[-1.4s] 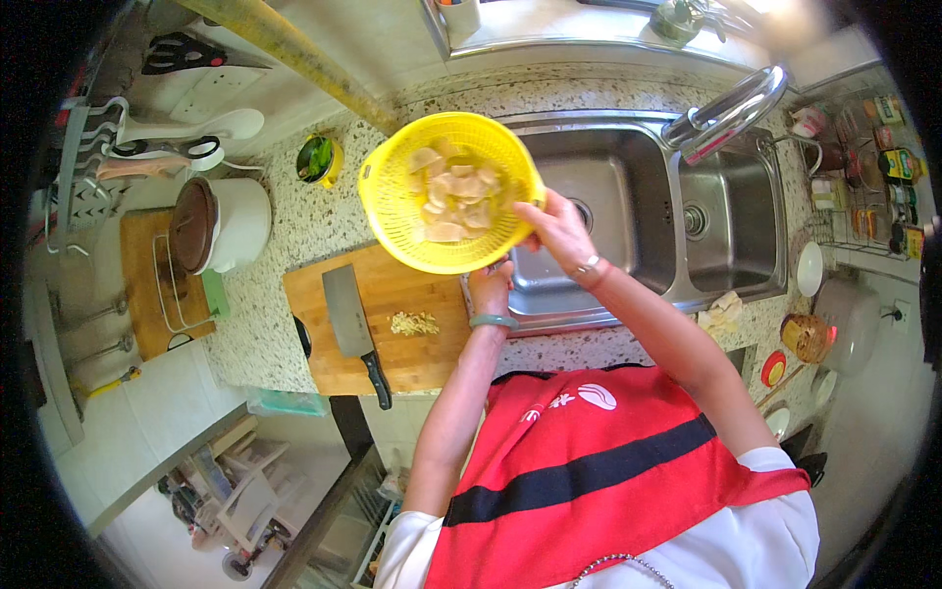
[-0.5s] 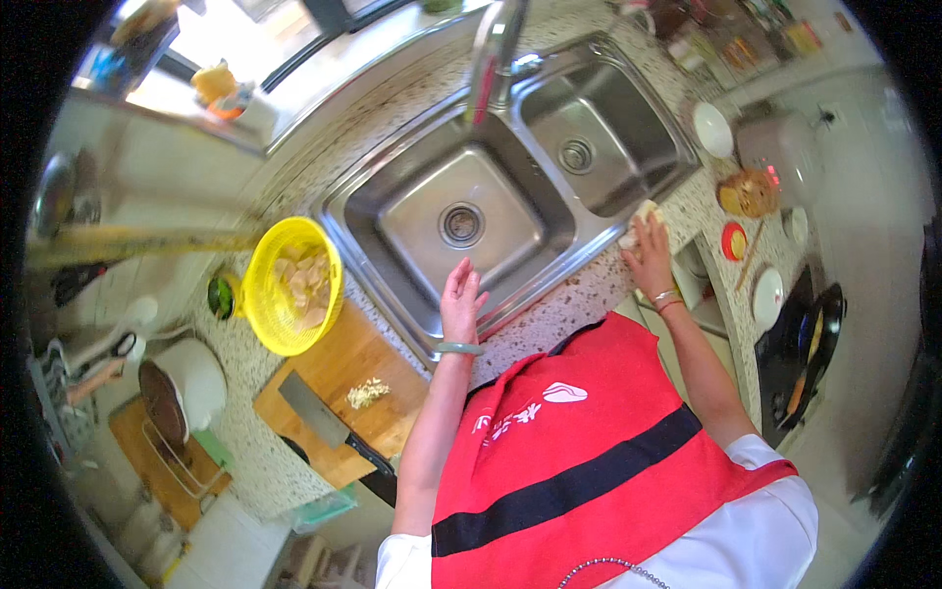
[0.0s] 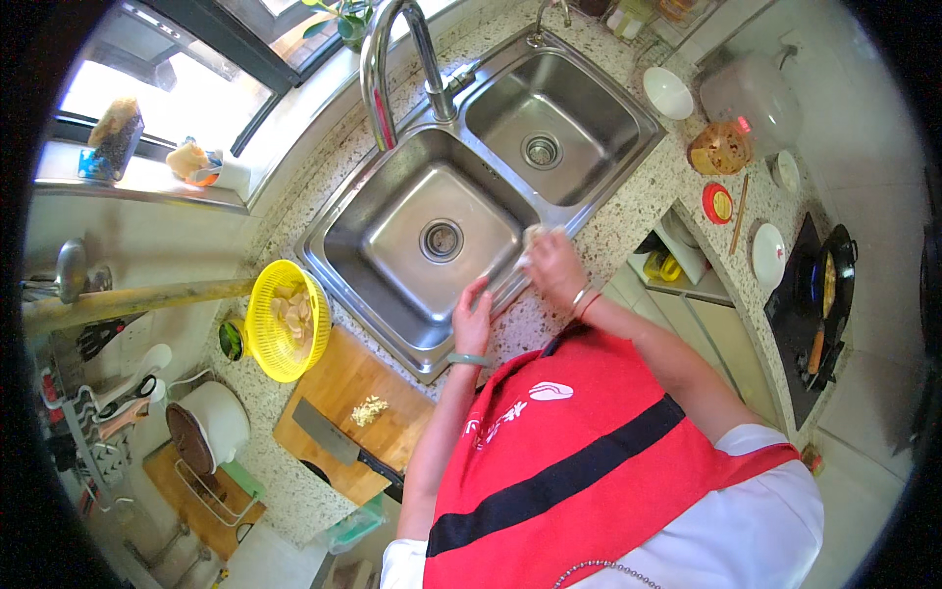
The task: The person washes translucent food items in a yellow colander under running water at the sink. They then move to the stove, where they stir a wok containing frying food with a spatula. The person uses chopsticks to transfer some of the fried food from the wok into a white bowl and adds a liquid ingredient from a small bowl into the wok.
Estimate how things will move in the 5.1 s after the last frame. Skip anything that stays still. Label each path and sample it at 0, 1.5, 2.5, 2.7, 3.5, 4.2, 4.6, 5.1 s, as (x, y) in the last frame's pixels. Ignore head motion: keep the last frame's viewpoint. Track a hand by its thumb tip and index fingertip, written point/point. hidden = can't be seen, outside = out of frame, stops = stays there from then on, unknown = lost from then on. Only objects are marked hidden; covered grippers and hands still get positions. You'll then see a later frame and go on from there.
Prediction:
pale yellow dishcloth: (531, 244) (554, 254) stops
pair of wooden chopsticks: (739, 214) (739, 214) (739, 214) (739, 214) (739, 214) (735, 207) (773, 221) (795, 271)
left hand: (487, 291)/(485, 279) (657, 243)/(659, 230) (703, 345)/(696, 323) (707, 365)/(698, 344) (698, 239)/(696, 240) (690, 218)/(688, 219) (710, 224)/(706, 227) (733, 247)/(725, 248)
right hand: (535, 265)/(529, 252) (725, 296)/(722, 290) (705, 390)/(698, 395) (715, 392)/(712, 393) (731, 292)/(728, 286) (714, 240)/(720, 236) (746, 257)/(747, 257) (772, 308)/(766, 306)

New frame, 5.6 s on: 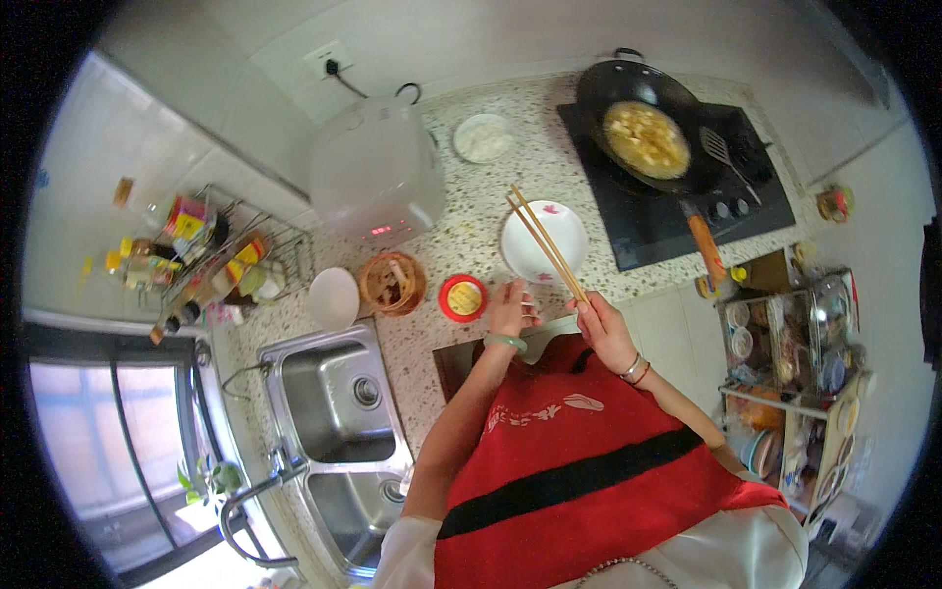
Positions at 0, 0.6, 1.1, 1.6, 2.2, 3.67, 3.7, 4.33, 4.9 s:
pair of wooden chopsticks: (549, 247) (425, 328) (416, 297) (426, 293) (579, 322) (778, 267) (781, 270) (786, 275) (789, 270)
plain white bowl: (334, 299) (334, 299) (345, 298) (327, 309) (425, 316) (690, 241) stops
left hand: (518, 278)/(523, 283) (419, 316)/(443, 316) (354, 319)/(346, 318) (336, 335)/(317, 325) (403, 359)/(407, 333) (680, 263)/(656, 245) stops
right hand: (580, 305)/(570, 309) (471, 340)/(456, 331) (492, 286)/(468, 310) (501, 288)/(472, 292) (648, 299)/(626, 302) (774, 273)/(782, 274) (776, 273)/(783, 274) (782, 273)/(787, 278) (789, 263)/(788, 268)

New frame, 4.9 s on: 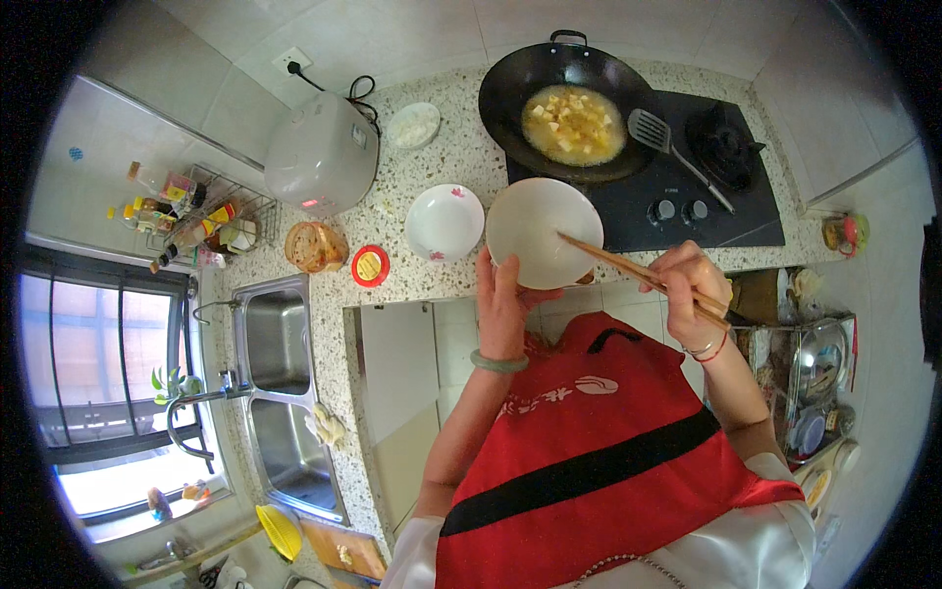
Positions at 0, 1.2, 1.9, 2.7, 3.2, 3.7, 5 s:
pair of wooden chopsticks: (642, 275) (645, 264) (645, 241) (545, 268) (554, 264) (577, 276) (575, 274)
plain white bowl: (545, 233) (546, 226) (556, 217) (548, 200) (555, 187) (567, 195) (574, 198)
slotted metal spatula: (677, 155) (677, 155) (677, 155) (677, 155) (677, 155) (664, 162) (665, 140)
left hand: (511, 255)/(506, 234) (515, 252)/(504, 228) (533, 250)/(514, 217) (536, 210)/(506, 193) (553, 215)/(514, 184) (575, 219)/(528, 194) (575, 224)/(534, 196)
right hand: (665, 269)/(668, 277) (680, 245)/(679, 261) (664, 240)/(668, 246) (551, 308)/(545, 296) (593, 280)/(568, 260) (712, 211)/(716, 191) (713, 148)/(711, 140)

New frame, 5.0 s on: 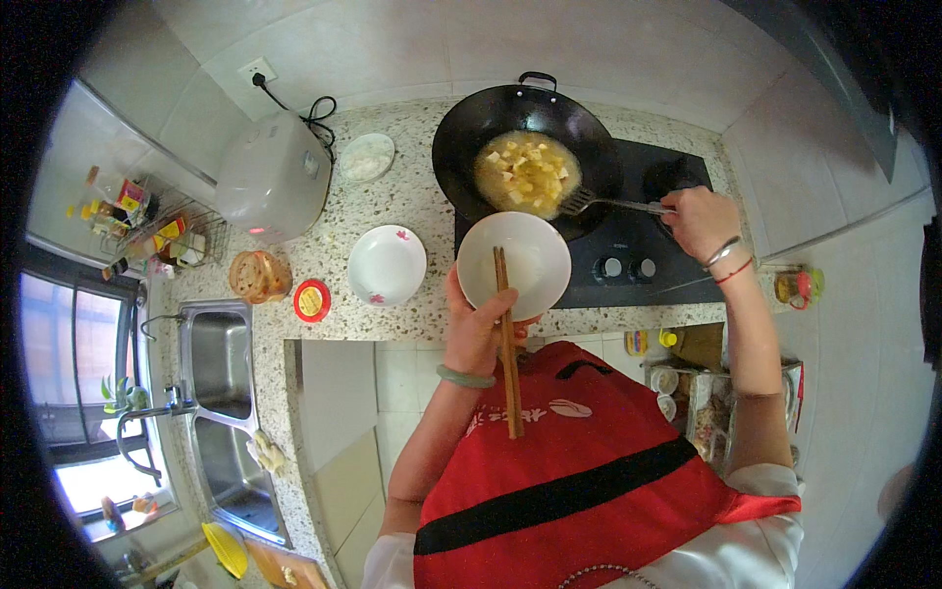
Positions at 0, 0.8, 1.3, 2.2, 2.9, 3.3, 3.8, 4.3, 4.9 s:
pair of wooden chopsticks: (508, 342) (508, 344) (509, 344) (511, 340) (531, 339) (558, 339) (578, 348) (556, 348) (485, 356)
plain white bowl: (514, 265) (515, 269) (518, 270) (519, 268) (541, 262) (572, 263) (589, 275) (564, 266) (487, 273)
slotted metal spatula: (618, 203) (611, 174) (572, 208) (606, 178) (632, 198) (632, 214) (620, 213) (632, 210) (632, 210)
left hand: (512, 294)/(475, 258) (514, 298)/(476, 258) (515, 296)/(480, 259) (519, 295)/(483, 254) (539, 288)/(503, 250) (569, 288)/(536, 250) (590, 301)/(550, 256) (566, 296)/(524, 260) (490, 304)/(452, 269)
right hand: (668, 216)/(667, 207) (675, 207)/(668, 188) (621, 224)/(619, 215) (654, 205)/(649, 190) (701, 247)/(698, 231) (687, 257)/(687, 242) (660, 255)/(662, 237) (574, 317)/(562, 317) (509, 327)/(496, 343)

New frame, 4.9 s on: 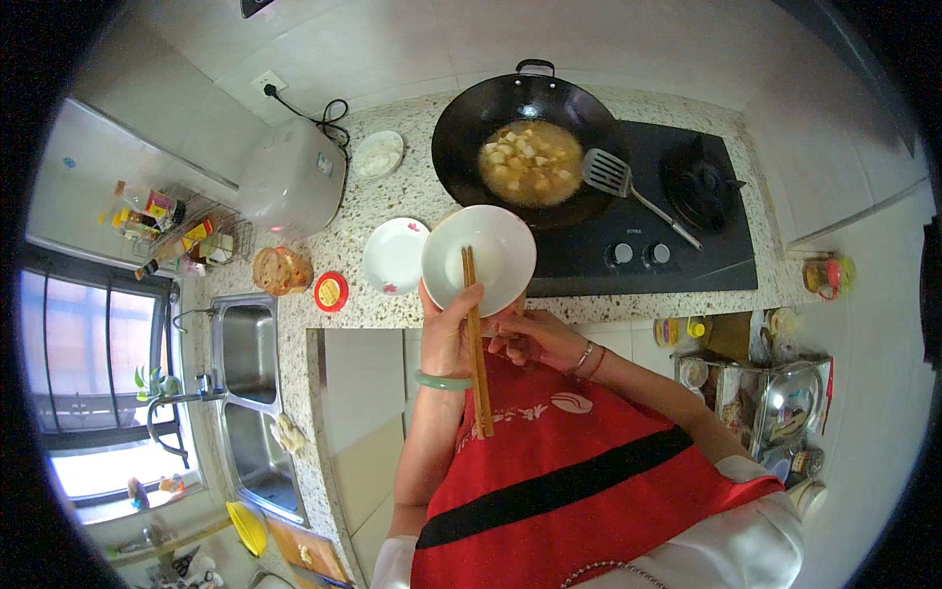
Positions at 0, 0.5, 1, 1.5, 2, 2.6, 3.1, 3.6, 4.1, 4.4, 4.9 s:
pair of wooden chopsticks: (477, 342) (486, 330) (486, 325) (505, 299) (567, 254) (591, 219) (572, 210) (584, 209) (594, 205) (590, 202) (696, 416)
plain white bowl: (478, 261) (496, 254) (498, 246) (478, 250) (484, 246) (482, 238) (475, 242) (473, 242) (475, 243) (482, 237) (490, 258)
left hand: (479, 290)/(446, 257) (494, 280)/(468, 247) (495, 272)/(465, 240) (464, 264)/(447, 243) (466, 258)/(452, 237) (462, 249)/(452, 229) (457, 255)/(445, 235) (458, 258)/(443, 234) (458, 257)/(445, 235) (442, 244)/(450, 226) (419, 262)/(457, 242)
right hand: (505, 314)/(495, 330) (527, 313)/(513, 337) (506, 380)/(486, 360) (497, 350)/(512, 336) (619, 253)/(606, 265) (649, 220)/(623, 228) (590, 207)/(587, 210) (607, 205)/(599, 212) (640, 201)/(622, 206) (678, 197)/(661, 202) (720, 207)/(720, 268)

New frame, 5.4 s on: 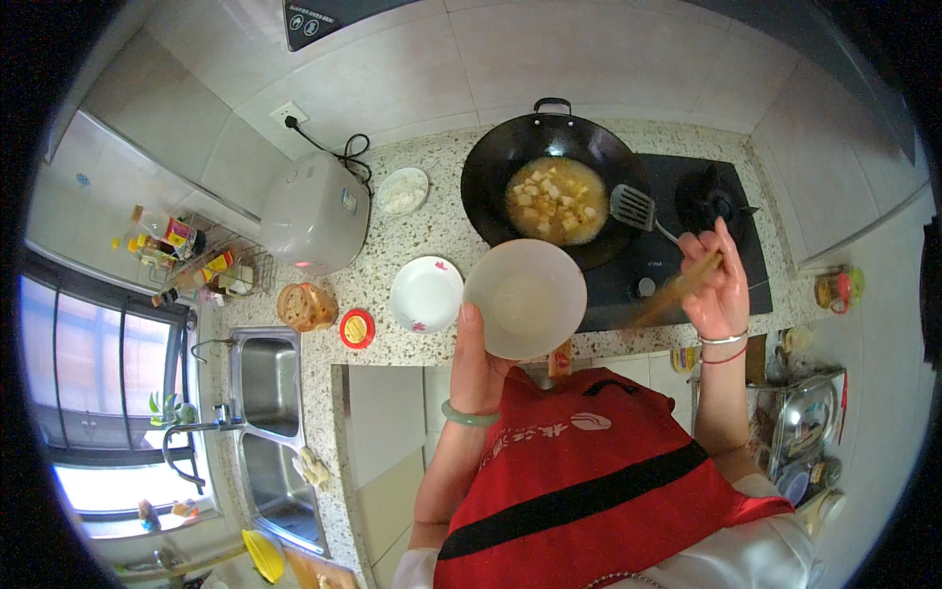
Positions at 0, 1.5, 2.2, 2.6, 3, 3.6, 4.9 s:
pair of wooden chopsticks: (674, 292) (624, 228) (720, 463) (723, 471) (705, 448) (594, 298) (443, 314)
plain white bowl: (524, 299) (520, 294) (530, 314) (526, 315) (526, 317) (511, 324) (457, 319)
left hand: (464, 306)/(491, 282) (472, 302)/(489, 281) (466, 316)/(497, 297) (463, 319)/(493, 297) (463, 322)/(491, 299) (451, 332)/(478, 313) (419, 304)/(443, 303)
right hand: (726, 223)/(716, 246) (704, 232)/(683, 236) (748, 269)/(743, 327) (744, 275)/(741, 337) (727, 261)/(724, 313) (710, 260)/(691, 279) (467, 339)/(457, 332)

